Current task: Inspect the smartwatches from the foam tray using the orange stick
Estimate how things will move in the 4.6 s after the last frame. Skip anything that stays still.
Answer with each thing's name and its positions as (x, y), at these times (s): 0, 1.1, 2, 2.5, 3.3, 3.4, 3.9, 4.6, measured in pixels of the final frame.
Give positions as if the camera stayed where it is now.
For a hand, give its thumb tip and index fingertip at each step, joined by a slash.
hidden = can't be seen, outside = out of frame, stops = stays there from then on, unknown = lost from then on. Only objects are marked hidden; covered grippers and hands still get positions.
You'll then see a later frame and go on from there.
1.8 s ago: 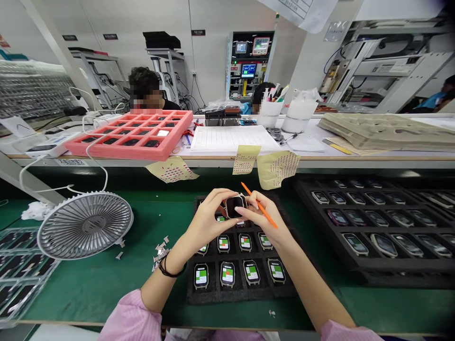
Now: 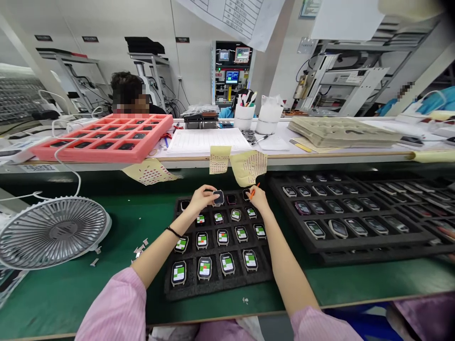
orange stick: (252, 192) (222, 210) (223, 193) (232, 191) (226, 192) (227, 192) (228, 191) (230, 190)
black smartwatch: (200, 219) (200, 219) (200, 213) (202, 200) (198, 198) stops
purple smartwatch: (218, 217) (218, 217) (215, 198) (218, 193) (210, 195) (211, 195) (212, 195) (214, 193)
left hand: (223, 195)/(215, 192) (202, 214)/(201, 217) (202, 203)/(203, 208) (204, 196)/(206, 192) (199, 193)/(202, 192) (199, 194)/(202, 191) (200, 196)/(203, 191) (202, 206)/(203, 187)
right hand: (248, 194)/(250, 195) (218, 211)/(214, 212) (215, 191)/(213, 190) (218, 194)/(216, 186) (214, 195)/(211, 189) (214, 195)/(211, 188) (214, 195)/(213, 189) (217, 205)/(216, 186)

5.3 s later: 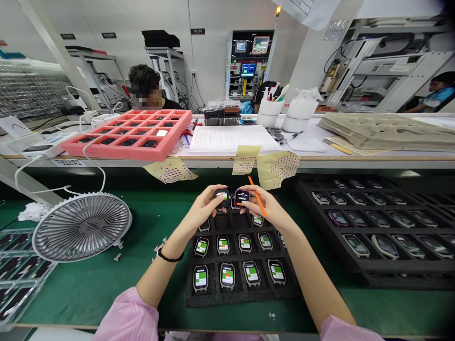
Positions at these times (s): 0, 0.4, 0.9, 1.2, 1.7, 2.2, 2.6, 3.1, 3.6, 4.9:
left hand: (225, 196)/(227, 188) (223, 192)/(227, 189) (227, 198)/(228, 186) (229, 201)/(228, 187) (227, 197)/(227, 188) (224, 192)/(227, 190) (226, 199)/(226, 184) (222, 194)/(227, 192) (231, 204)/(229, 190) (223, 194)/(227, 189)
right hand: (242, 203)/(239, 191) (243, 197)/(241, 192) (242, 201)/(239, 191) (241, 204)/(239, 192) (242, 199)/(241, 193) (246, 193)/(240, 193) (243, 201)/(240, 190) (245, 194)/(243, 194) (240, 207)/(240, 193) (243, 202)/(238, 192)

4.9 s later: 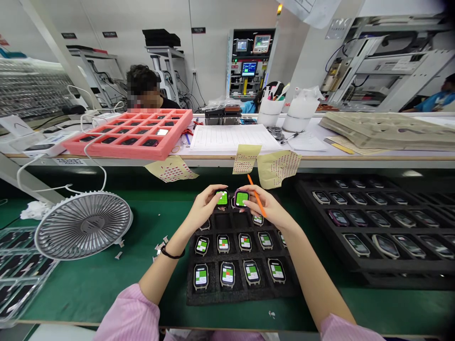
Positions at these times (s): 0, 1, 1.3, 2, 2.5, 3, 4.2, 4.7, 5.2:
orange stick: (257, 195) (258, 194) (260, 194) (257, 193) (258, 196) (258, 197) (251, 209) (277, 204) (293, 228)
black smartwatch: (222, 198) (223, 199) (224, 197) (222, 198) (223, 197) (223, 197) (228, 216) (230, 210) (230, 210)
purple smartwatch: (242, 199) (246, 199) (245, 197) (245, 198) (243, 200) (242, 199) (240, 214) (239, 208) (239, 208)
left hand: (223, 193)/(227, 188) (224, 191)/(229, 189) (228, 197)/(229, 187) (225, 192)/(228, 187) (225, 194)/(228, 185) (231, 208)/(229, 184) (240, 221)/(245, 203) (236, 217)/(240, 197) (235, 217)/(239, 196)
right hand: (243, 202)/(238, 191) (244, 193)/(241, 192) (244, 196)/(242, 191) (243, 197)/(241, 192) (244, 191)/(239, 191) (244, 191)/(238, 191) (236, 220)/(230, 204) (274, 195)/(249, 191) (295, 211)/(260, 223)

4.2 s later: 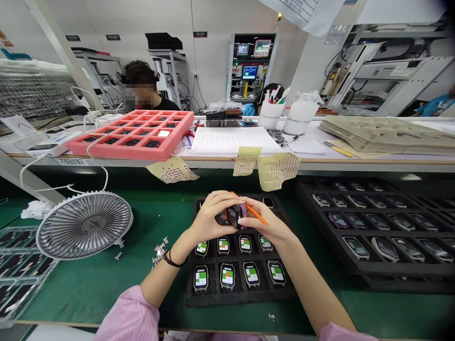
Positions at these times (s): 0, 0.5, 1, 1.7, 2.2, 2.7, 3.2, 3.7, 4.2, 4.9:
orange stick: (252, 210) (277, 206) (293, 229) (295, 230) (295, 231) (288, 229) (256, 211) (255, 209) (256, 209) (281, 213)
purple smartwatch: (240, 215) (239, 210) (240, 209) (242, 206) (244, 207) (241, 206) (235, 205) (238, 209) (244, 214) hidden
left hand: (240, 223)/(246, 204) (236, 218)/(241, 198) (236, 218)/(240, 197) (237, 221)/(242, 199) (236, 222)/(244, 201) (235, 219)/(241, 198) (232, 213)/(237, 195) (240, 218)/(239, 196) (232, 220)/(232, 205) (255, 226)/(258, 219)
right hand: (237, 221)/(231, 205) (274, 197)/(250, 192) (295, 212)/(260, 224) (292, 213)/(260, 226) (292, 213)/(260, 223) (285, 211)/(256, 223) (230, 206)/(248, 210) (235, 203)/(244, 209) (240, 205)/(252, 212) (275, 213)/(280, 215)

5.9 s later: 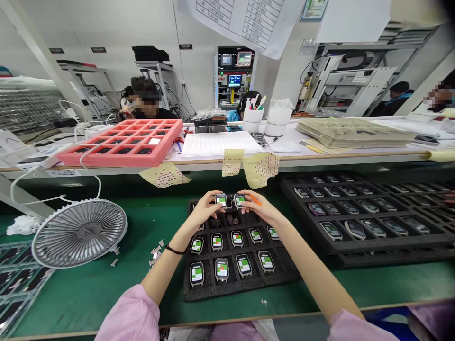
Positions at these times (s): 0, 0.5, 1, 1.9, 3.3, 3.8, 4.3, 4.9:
orange stick: (252, 198) (242, 193) stops
silver smartwatch: (221, 200) (212, 198) (213, 198) (212, 196) (212, 196) (212, 195) (211, 199) (212, 199)
silver smartwatch: (240, 200) (227, 198) (228, 198) (230, 197) (230, 196) (227, 196) (231, 198) (231, 200)
left hand: (225, 203)/(222, 193) (217, 198)/(216, 193) (219, 199)/(217, 194) (220, 211)/(218, 193) (214, 194)/(215, 191) (215, 199)/(215, 191) (215, 195)/(214, 196) (215, 196)/(215, 195)
right hand: (240, 203)/(238, 195) (230, 197)/(227, 192) (232, 195)/(227, 192) (231, 199)/(228, 192) (230, 197)/(229, 191) (230, 199)/(227, 191) (230, 194)/(230, 193) (228, 195)/(229, 195)

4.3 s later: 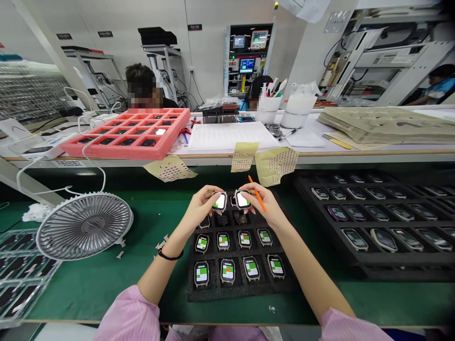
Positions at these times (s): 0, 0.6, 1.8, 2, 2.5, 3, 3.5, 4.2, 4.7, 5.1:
left hand: (223, 193)/(222, 194) (223, 194)/(223, 193) (226, 201)/(223, 188) (223, 196)/(222, 193) (228, 203)/(224, 193) (226, 197)/(222, 195) (223, 197)/(224, 187) (227, 207)/(223, 186) stops
right hand: (240, 193)/(239, 192) (238, 195)/(239, 194) (238, 204)/(235, 190) (240, 197)/(237, 192) (238, 204)/(237, 194) (238, 199)/(241, 194) (239, 196)/(242, 193) (239, 200)/(239, 190) (238, 200)/(240, 191) (239, 196)/(238, 192)

